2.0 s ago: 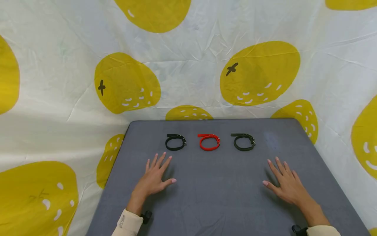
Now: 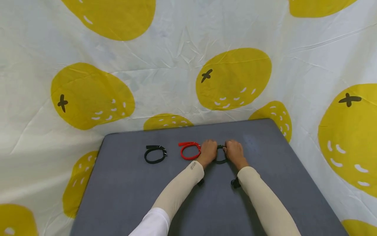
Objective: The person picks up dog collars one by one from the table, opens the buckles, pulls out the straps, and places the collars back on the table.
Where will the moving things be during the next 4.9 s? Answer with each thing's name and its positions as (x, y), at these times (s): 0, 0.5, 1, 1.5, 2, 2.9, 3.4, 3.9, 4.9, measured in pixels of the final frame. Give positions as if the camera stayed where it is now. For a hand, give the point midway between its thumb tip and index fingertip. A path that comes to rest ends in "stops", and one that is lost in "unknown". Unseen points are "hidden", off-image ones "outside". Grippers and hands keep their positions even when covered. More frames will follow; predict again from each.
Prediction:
dark green dog collar: (221, 154) (217, 155) (211, 169) (198, 186) (190, 195) (190, 196) (189, 198) (192, 198) (196, 197)
right hand: (229, 149) (227, 149) (221, 162) (211, 185) (201, 198) (207, 194) (201, 201) (210, 199) (210, 200)

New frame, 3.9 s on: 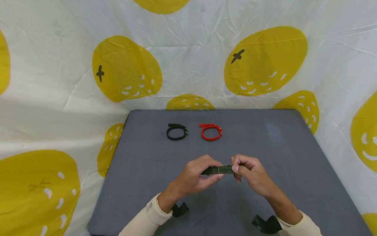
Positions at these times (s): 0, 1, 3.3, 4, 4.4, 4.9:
dark green dog collar: (221, 170) (225, 169) (226, 169) (222, 165) (217, 167) (211, 164)
right hand: (239, 172) (240, 173) (228, 173) (229, 168) (231, 163) (226, 165)

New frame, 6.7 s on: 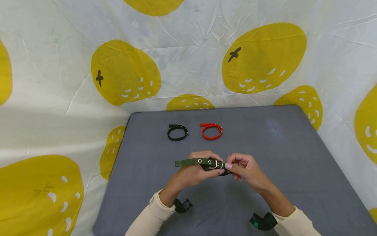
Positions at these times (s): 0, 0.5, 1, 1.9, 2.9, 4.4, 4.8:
dark green dog collar: (212, 165) (213, 167) (213, 169) (215, 169) stops

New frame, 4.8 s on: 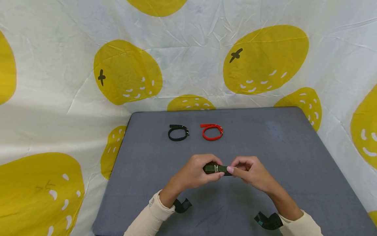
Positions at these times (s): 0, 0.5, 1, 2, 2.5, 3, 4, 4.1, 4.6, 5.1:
dark green dog collar: (219, 169) (221, 168) (221, 168) (220, 167) (224, 167) (223, 161) (216, 166) (217, 170) (218, 187) (218, 189)
left hand: (226, 173) (224, 171) (224, 170) (222, 169) (217, 168) (201, 156) (170, 158) (171, 161) (173, 180) (171, 187)
right hand: (235, 172) (241, 170) (234, 171) (239, 169) (245, 164) unknown

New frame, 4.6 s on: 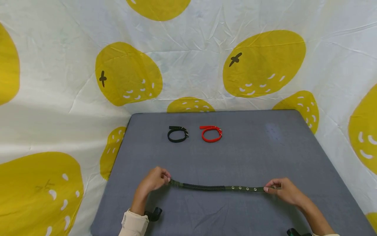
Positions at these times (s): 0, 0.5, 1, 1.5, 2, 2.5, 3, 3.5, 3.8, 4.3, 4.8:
red dog collar: (211, 134) (211, 134) (211, 134) (211, 134) (211, 134) (211, 134) (213, 135) (212, 136) (212, 139) stops
left hand: (172, 181) (170, 188) (168, 189) (169, 188) (173, 170) (203, 133) (214, 131) (212, 132) (210, 134) stops
right hand: (269, 189) (271, 195) (272, 197) (273, 193) (272, 169) (238, 137) (222, 131) (221, 132) (220, 133) (222, 136) (223, 133)

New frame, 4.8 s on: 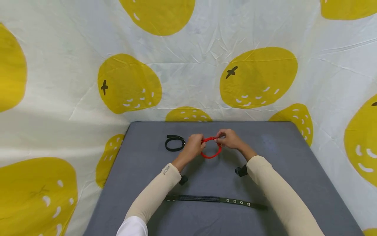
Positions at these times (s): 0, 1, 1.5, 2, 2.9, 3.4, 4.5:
red dog collar: (211, 147) (208, 166) (208, 171) (209, 171) (207, 176) stops
left hand: (209, 144) (206, 164) (216, 172) (215, 171) (211, 175) (211, 175) (209, 178)
right hand: (219, 141) (219, 164) (218, 173) (220, 173) (223, 180) (221, 177) (224, 177)

